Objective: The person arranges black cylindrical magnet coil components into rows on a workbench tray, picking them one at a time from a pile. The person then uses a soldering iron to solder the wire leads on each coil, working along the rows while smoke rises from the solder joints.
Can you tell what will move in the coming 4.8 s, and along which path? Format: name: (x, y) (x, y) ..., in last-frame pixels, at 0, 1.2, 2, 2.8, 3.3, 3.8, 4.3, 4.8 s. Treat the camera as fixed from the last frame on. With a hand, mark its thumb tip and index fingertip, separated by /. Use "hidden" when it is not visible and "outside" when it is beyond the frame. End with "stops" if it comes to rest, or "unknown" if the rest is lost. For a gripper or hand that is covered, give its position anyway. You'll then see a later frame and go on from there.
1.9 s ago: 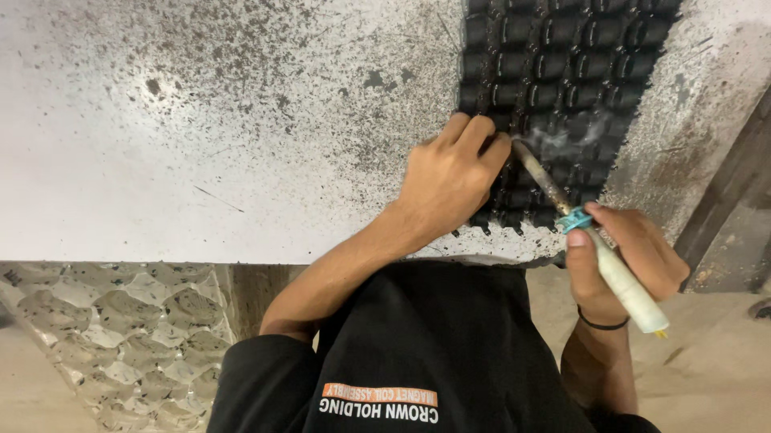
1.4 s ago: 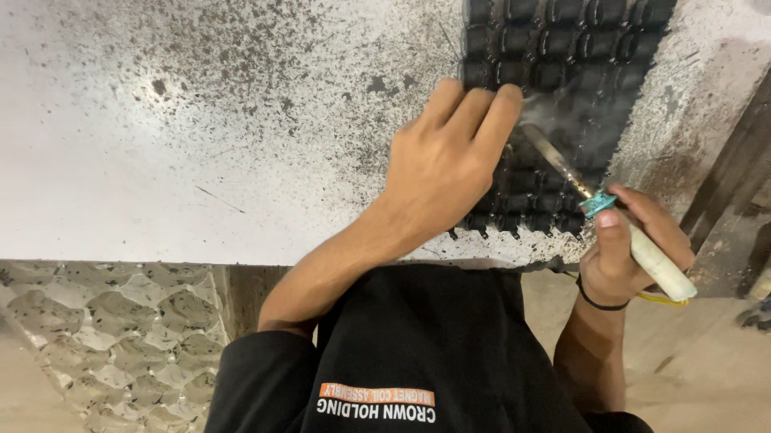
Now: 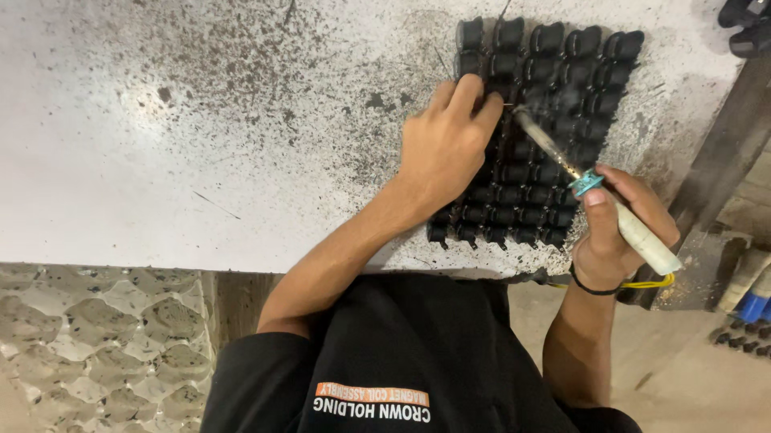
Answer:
white soldering iron with teal collar: (587, 183) (602, 153) (591, 137) (612, 111) (607, 105) (620, 111) (581, 102) (573, 92)
thin solder wire: (505, 105) (511, 73) hidden hidden hidden hidden hidden hidden
left hand: (474, 125)/(493, 99) (486, 84)/(503, 56) (497, 96)/(505, 84) (518, 23)/outside (505, 59)/(507, 47) (464, 40)/(482, 15) (460, 65)/(473, 47) (467, 42)/(470, 28)
right hand: (596, 191)/(611, 173) (614, 162)/(621, 147) (594, 136)/(611, 117) (623, 121)/(632, 101) (617, 120)/(630, 97) (643, 111)/(647, 90) (594, 107)/(602, 86) (583, 95)/(587, 76)

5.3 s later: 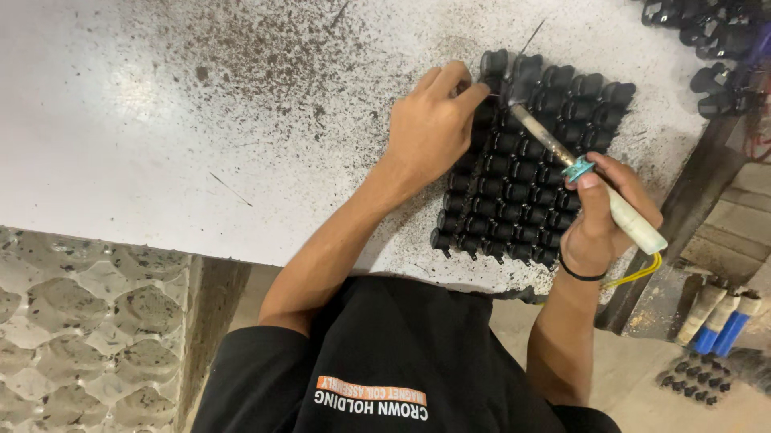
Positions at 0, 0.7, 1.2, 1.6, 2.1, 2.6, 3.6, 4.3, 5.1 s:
white soldering iron with teal collar: (578, 170) (568, 163) (575, 164) (564, 194) (549, 187) (551, 217) (534, 216) (535, 247) (528, 243)
thin solder wire: (493, 96) hidden hidden (487, 124) (480, 133) (473, 142) hidden (461, 178) (470, 175)
left hand: (468, 103)/(483, 91) (476, 115)/(485, 105) (476, 102)/(475, 94) (469, 131)/(474, 121) (477, 141)/(484, 126) (456, 147)/(466, 138) (464, 172)/(472, 153) (447, 182)/(453, 175) (455, 184)/(460, 173)
right hand: (591, 174)/(599, 155) (576, 169)/(585, 151) (583, 173)/(592, 160) (574, 201)/(579, 188) (553, 189)/(566, 178) (558, 218)/(567, 199) (536, 217)/(552, 206) (543, 249)/(550, 235) (533, 248)/(546, 230)

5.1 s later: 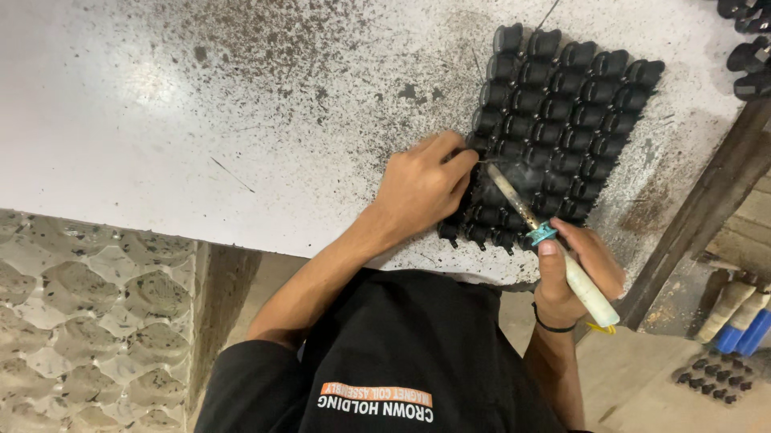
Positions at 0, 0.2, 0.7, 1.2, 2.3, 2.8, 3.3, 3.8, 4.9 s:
white soldering iron with teal collar: (542, 233) (536, 232) (558, 236) (535, 254) (530, 279) (516, 275) (538, 279) (516, 298) (511, 320)
thin solder wire: (482, 161) (486, 160) (480, 171) (474, 181) (463, 203) (462, 210) (460, 217) (458, 223) (445, 240)
left hand: (466, 171)/(471, 158) (467, 177)/(476, 160) (453, 164)/(455, 153) (460, 187)/(465, 178) (450, 208)/(457, 200) (455, 214)/(464, 201) (436, 200)/(440, 189) (445, 230)/(452, 219) (424, 251)/(440, 239)
right hand: (548, 238)/(562, 220) (536, 234)/(552, 222) (561, 241)/(569, 225) (537, 257)/(551, 238) (534, 286)/(544, 265) (520, 278)/(532, 261) (540, 285)/(550, 267) (520, 303)/(531, 284) (515, 327)/(525, 306)

